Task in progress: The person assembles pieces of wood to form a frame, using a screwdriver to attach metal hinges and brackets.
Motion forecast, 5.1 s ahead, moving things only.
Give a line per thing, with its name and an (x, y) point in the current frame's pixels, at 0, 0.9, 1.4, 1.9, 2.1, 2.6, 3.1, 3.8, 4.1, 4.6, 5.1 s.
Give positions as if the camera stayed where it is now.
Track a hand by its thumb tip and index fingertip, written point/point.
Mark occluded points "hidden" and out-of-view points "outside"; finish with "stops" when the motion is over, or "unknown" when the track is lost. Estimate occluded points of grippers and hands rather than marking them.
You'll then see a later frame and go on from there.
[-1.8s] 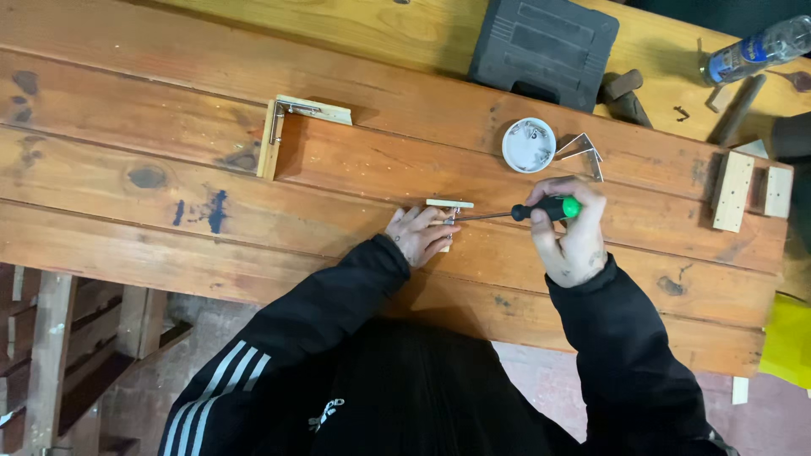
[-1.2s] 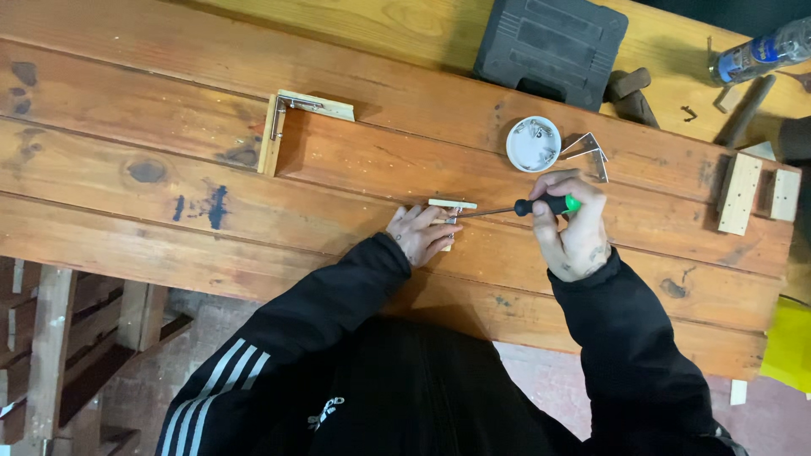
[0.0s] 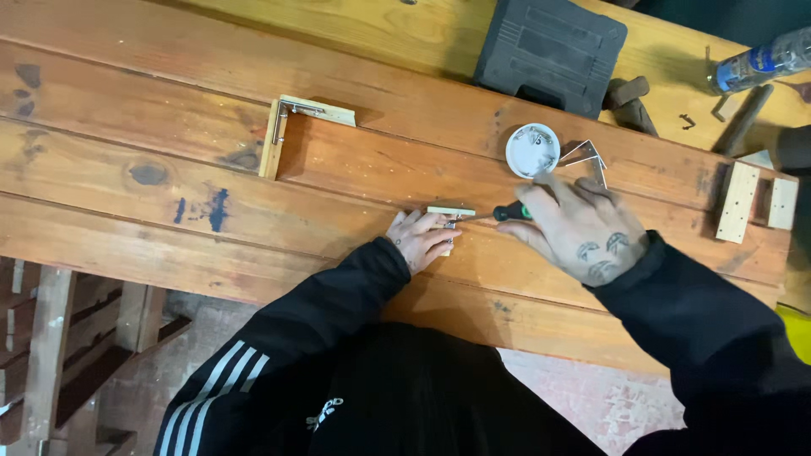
screwdriver with black and green handle: (499, 214) (499, 212) (498, 214) (504, 211) (497, 221) (612, 231) (568, 207) stops
L-shaped wooden corner assembly with bracket: (450, 224) (453, 222) (453, 220) (455, 218) (455, 218) (458, 194) (458, 172) (457, 225) (416, 243) (382, 251) (353, 242)
left hand: (454, 244)/(457, 233) (454, 244)/(456, 233) (454, 244)/(455, 232) (454, 243)/(457, 233) (455, 243)/(459, 232) (462, 253)/(457, 230) (459, 248)/(455, 227) (404, 220)/(404, 196) (378, 197)/(384, 189) (348, 199)/(355, 193) (325, 215)/(324, 208)
right hand: (506, 220)/(520, 192) (495, 215)/(547, 206) (497, 220)/(532, 200) (515, 225)/(515, 184) (522, 227)/(522, 204) (664, 237)/(650, 239) (581, 219)/(589, 210) (457, 213)/(465, 211) (450, 261)/(463, 264) (388, 270)/(387, 250) (357, 272)/(363, 263)

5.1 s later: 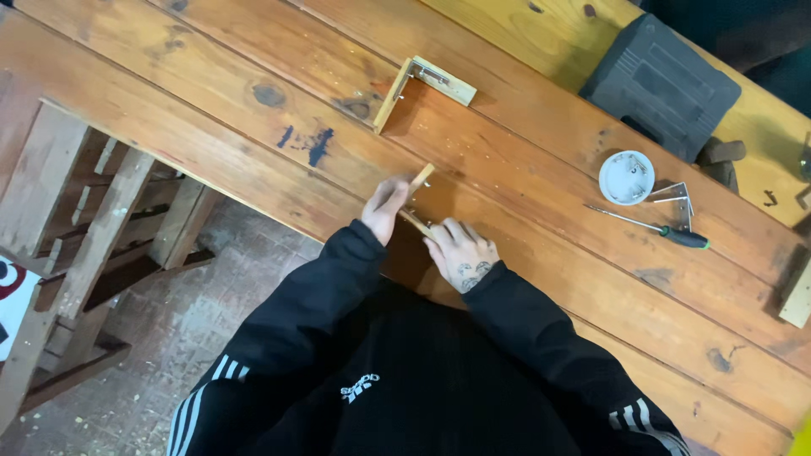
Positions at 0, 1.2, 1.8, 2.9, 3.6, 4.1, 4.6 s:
L-shaped wooden corner assembly with bracket: (414, 218) (384, 186) (376, 181) stops
long wooden board with drilled holes: (800, 298) (800, 298) (800, 298) (787, 264) (672, 279) (584, 262) (624, 261)
short wooden piece with angled end and holes: hidden hidden hidden (807, 252) (601, 236) (513, 209) (517, 213)
left hand: (406, 182)/(403, 176) (322, 146)/(338, 129) (504, 287)/(505, 282) (590, 330)/(591, 330) (587, 255)/(585, 224) (497, 234)/(497, 198) (506, 237)/(515, 198)
right hand: (426, 241)/(433, 235) (401, 215)/(412, 187) (528, 269)/(538, 261) (768, 261)/outside (705, 287)/(678, 255) (607, 272)/(609, 242) (650, 275)/(654, 240)

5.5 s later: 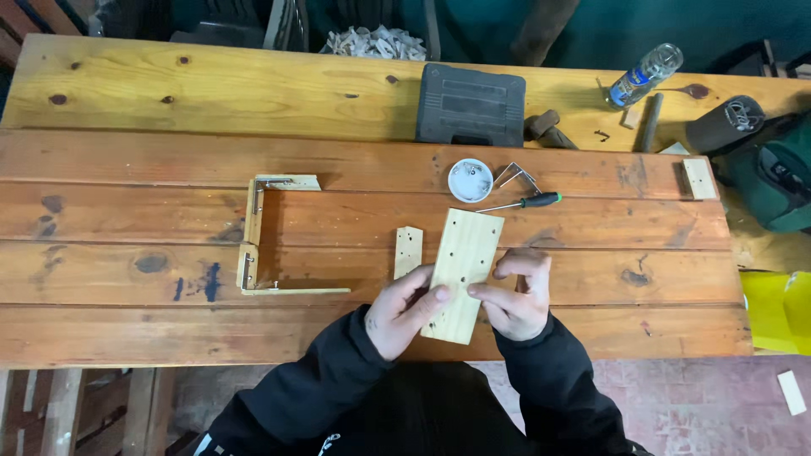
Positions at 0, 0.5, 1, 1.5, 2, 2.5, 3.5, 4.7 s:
long wooden board with drilled holes: (463, 275) (530, 279) (487, 276) (433, 269) (443, 280) (448, 278) (453, 276) (436, 280)
metal L-bracket: (518, 175) (518, 175) (518, 175) (518, 175) (518, 175) (518, 175) (515, 180) (446, 271)
left hand: (448, 288)/(460, 269) (440, 314)/(475, 280) (453, 327)/(471, 290) (426, 257)/(423, 248) (424, 280)/(426, 273) (448, 327)/(445, 309) (453, 308)/(457, 284) (447, 318)/(440, 283)
right hand: (488, 285)/(467, 294) (526, 265)/(527, 274) (517, 259)/(519, 274) (485, 266)/(493, 247) (454, 275)/(460, 272) (543, 208)/(549, 209) (524, 177)/(526, 169) (443, 254)/(445, 251)

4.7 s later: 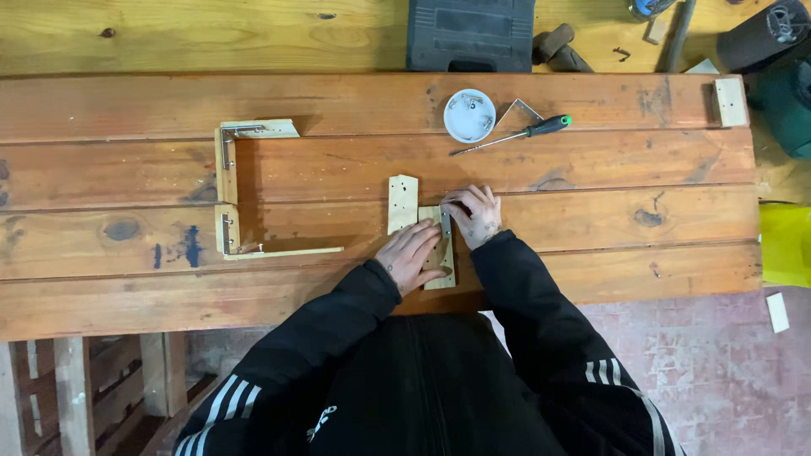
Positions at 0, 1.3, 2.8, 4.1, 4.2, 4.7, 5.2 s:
right hand: (443, 203)/(445, 200) (490, 120)/(490, 117) (451, 235)/(447, 232) (480, 125)/(488, 121) (475, 126)/(488, 126) (475, 135)/(482, 134) (466, 131)/(460, 119)

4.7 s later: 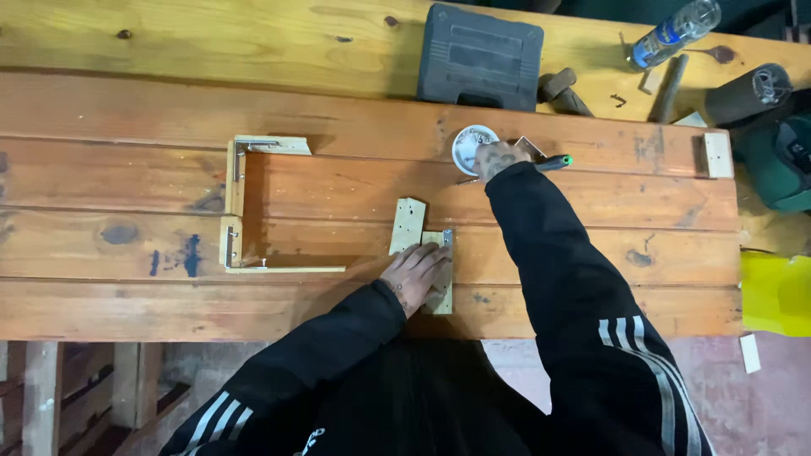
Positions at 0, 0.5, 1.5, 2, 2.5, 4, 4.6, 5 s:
right hand: (479, 166)/(485, 165) (470, 161)/(466, 149) (448, 239)/(449, 238) (448, 242)/(447, 239) (443, 243)/(451, 235) (453, 249)/(452, 237) (454, 250)/(451, 237) (462, 226)/(473, 226)

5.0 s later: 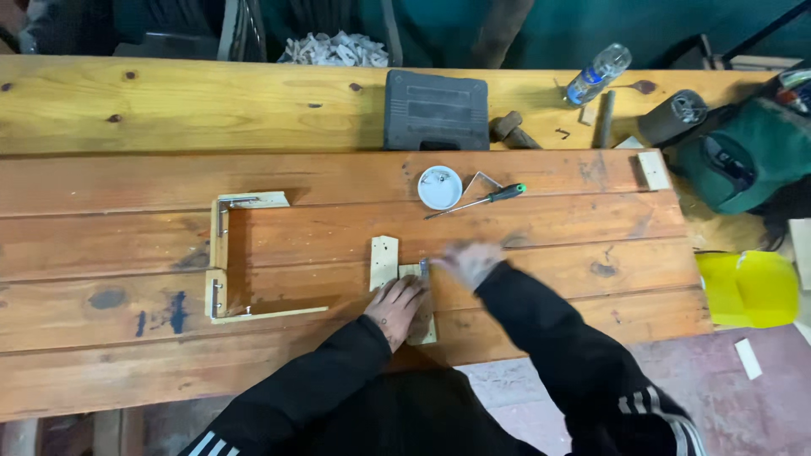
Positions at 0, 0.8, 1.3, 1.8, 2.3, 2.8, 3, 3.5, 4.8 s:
screwdriver with black and green handle: (479, 201) (529, 255) (499, 272) (482, 290) (455, 292) (451, 292) (457, 287) (460, 296) (497, 254)
left hand: (425, 323)/(425, 292) (426, 324)/(427, 294) (436, 334)/(433, 289) (441, 346)/(436, 288) (440, 339)/(434, 289) (440, 338)/(432, 290) (440, 338)/(431, 290) (440, 338)/(433, 291) (425, 293)/(425, 276)
right hand: (435, 257)/(447, 257) (561, 262)/(564, 246) (535, 274)/(545, 254) (501, 286)/(514, 279) (475, 298)/(466, 287) (457, 299)/(471, 282) (463, 293)/(473, 266) (466, 308)/(484, 286) (524, 263)/(530, 235)

